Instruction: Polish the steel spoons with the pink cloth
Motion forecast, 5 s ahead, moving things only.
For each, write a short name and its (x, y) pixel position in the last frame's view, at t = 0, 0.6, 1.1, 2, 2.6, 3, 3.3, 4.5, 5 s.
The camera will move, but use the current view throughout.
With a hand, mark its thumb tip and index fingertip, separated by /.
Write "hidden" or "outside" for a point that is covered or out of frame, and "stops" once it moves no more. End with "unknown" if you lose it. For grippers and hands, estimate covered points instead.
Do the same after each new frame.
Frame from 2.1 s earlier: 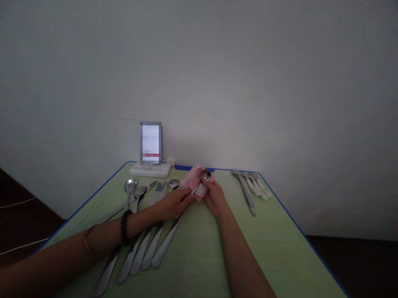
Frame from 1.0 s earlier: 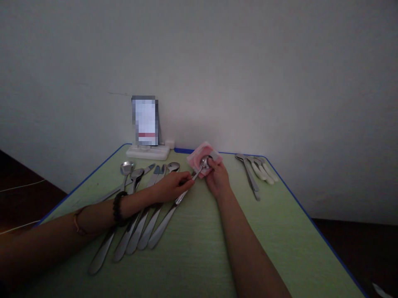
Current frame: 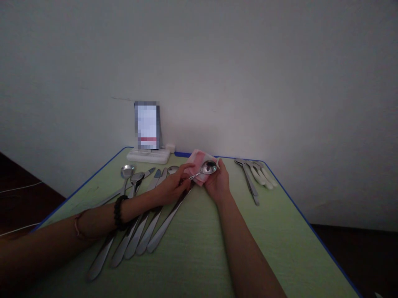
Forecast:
pink cloth: (202, 166) (200, 166) (195, 167) (198, 167) (203, 165) (199, 165) (208, 165) (209, 166) (219, 165)
left hand: (191, 181)/(195, 167) (195, 197)/(197, 199) (191, 192)/(197, 194) (189, 186)/(195, 188) (188, 181)/(196, 184) (190, 185)/(196, 190) (191, 188)/(196, 191) (191, 186)/(199, 187) (191, 185)/(198, 187)
right hand: (216, 158)/(209, 159) (204, 162)/(207, 163) (207, 159)/(202, 158) (210, 159)/(205, 157) (213, 165)/(212, 157) (202, 164)/(204, 160) (212, 160)/(212, 159) (224, 159)/(216, 157) (236, 163)/(226, 158)

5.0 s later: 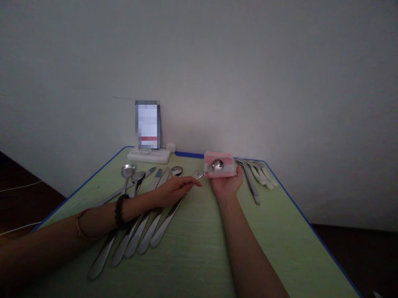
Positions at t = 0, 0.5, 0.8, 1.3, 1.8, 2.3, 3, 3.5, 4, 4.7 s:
steel spoon with round bowl: (206, 172) (206, 170) (205, 171) (204, 169) (206, 171) (204, 169) (202, 166) (201, 167) (198, 169) (201, 173)
pink cloth: (220, 165) (208, 166) (220, 165) (213, 165) (211, 166) (210, 164) (202, 165) (203, 164) (202, 163) (208, 165)
left hand: (192, 185)/(199, 186) (192, 184)/(200, 184) (192, 183)/(199, 184) (192, 184)/(199, 184) (192, 186)/(200, 186) (192, 185)/(200, 184) (193, 185)/(199, 182) (193, 187)/(199, 182) (193, 188)/(199, 183) (191, 192)/(199, 196)
right hand: (237, 163)/(228, 158) (224, 158)/(217, 156) (237, 164)/(228, 158) (230, 161)/(222, 156) (230, 159)/(220, 157) (228, 158)/(219, 154) (212, 165)/(212, 159) (216, 160)/(212, 156) (214, 159)/(211, 157) (215, 161)/(216, 162)

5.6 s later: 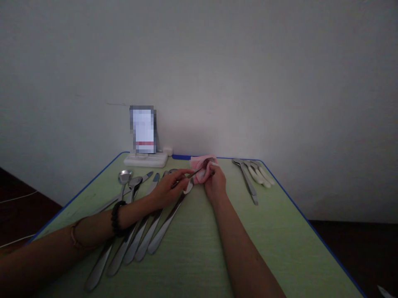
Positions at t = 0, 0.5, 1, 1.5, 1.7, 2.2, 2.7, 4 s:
steel spoon with round bowl: (196, 173) (195, 174) (195, 174) (194, 173) (193, 174) (196, 173) (199, 175) (205, 170)
left hand: (188, 180)/(193, 173) (189, 183)/(193, 180) (187, 182)/(195, 184) (181, 175)/(187, 183) (181, 176)/(186, 187) (189, 190)/(195, 195) (191, 194)/(197, 198) (189, 186)/(198, 185)
right hand: (210, 165)/(210, 164) (209, 162)/(209, 163) (207, 162)/(207, 163) (209, 161)/(207, 162) (208, 161)/(206, 163) (207, 159)/(201, 166) (215, 158)/(208, 160) (223, 157)/(208, 154)

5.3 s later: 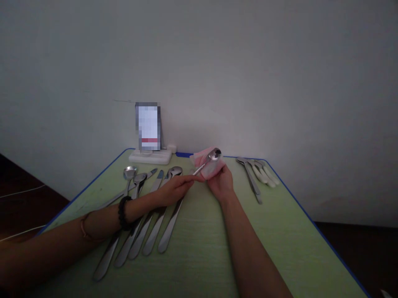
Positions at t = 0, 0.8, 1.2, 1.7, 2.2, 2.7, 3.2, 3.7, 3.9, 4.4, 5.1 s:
steel spoon with round bowl: (203, 166) (200, 168) (200, 170) (199, 172) (199, 170) (203, 166) (203, 172) stops
pink cloth: (207, 163) (201, 166) (200, 166) (200, 167) (199, 168) (207, 166) (211, 163) (213, 162) (211, 163) (210, 163) (204, 167)
left hand: (193, 182)/(201, 181) (194, 189)/(200, 193) (194, 189)/(200, 193) (193, 191)/(200, 196) (193, 191)/(200, 194) (193, 181)/(202, 179) (196, 187)/(188, 195) (191, 181)/(179, 195) (193, 184)/(180, 196) (195, 188)/(180, 195) (194, 191)/(179, 197)
right hand: (217, 159)/(214, 156) (202, 160)/(202, 159) (203, 160)/(202, 161) (204, 161)/(203, 162) (202, 160)/(201, 161) (213, 158)/(210, 159) (224, 158)/(218, 156) (212, 162)/(215, 161) (213, 160)/(214, 160) (215, 160)/(214, 159) (207, 161)/(207, 159)

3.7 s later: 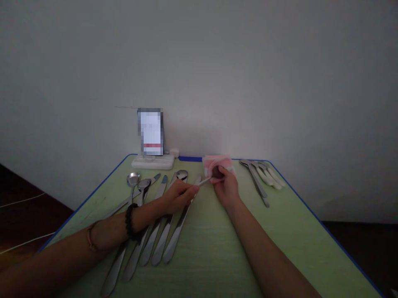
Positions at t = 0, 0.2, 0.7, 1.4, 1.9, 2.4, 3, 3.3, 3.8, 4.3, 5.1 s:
pink cloth: (218, 166) (216, 168) (215, 167) (209, 171) (214, 167) (211, 170) (213, 169) (209, 171) (219, 167) (206, 169) (209, 166)
left hand: (198, 188)/(185, 202) (200, 190)/(187, 203) (201, 195)/(186, 202) stops
right hand: (217, 166)/(220, 165) (218, 164)/(219, 164) (219, 164)/(218, 163) (212, 165)/(212, 164) (218, 163)/(218, 162) (215, 164)/(214, 164) (226, 162)/(220, 162) (222, 163)/(215, 163) (236, 164)/(227, 160) (220, 162)/(213, 160) (222, 162)/(217, 160)

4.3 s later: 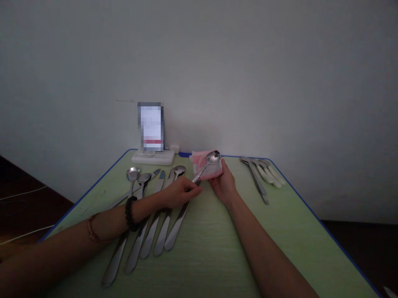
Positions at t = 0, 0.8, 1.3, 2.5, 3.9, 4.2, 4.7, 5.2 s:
pink cloth: (206, 165) (209, 162) (212, 162) (211, 159) (220, 158) (218, 158) (214, 160) (219, 158)
left hand: (202, 190)/(185, 196) (202, 192)/(185, 197) (202, 191)/(185, 197) (201, 183)/(187, 192) (201, 185)/(185, 194) (202, 186)/(186, 196) (201, 183)/(197, 189) (199, 174)/(202, 178)
right hand: (221, 158)/(214, 157) (223, 158)/(217, 156) (227, 157)/(220, 156) (220, 161)/(217, 158) (233, 159)/(228, 155) (226, 158)/(223, 155) (218, 159)/(220, 159) (220, 158)/(220, 151)

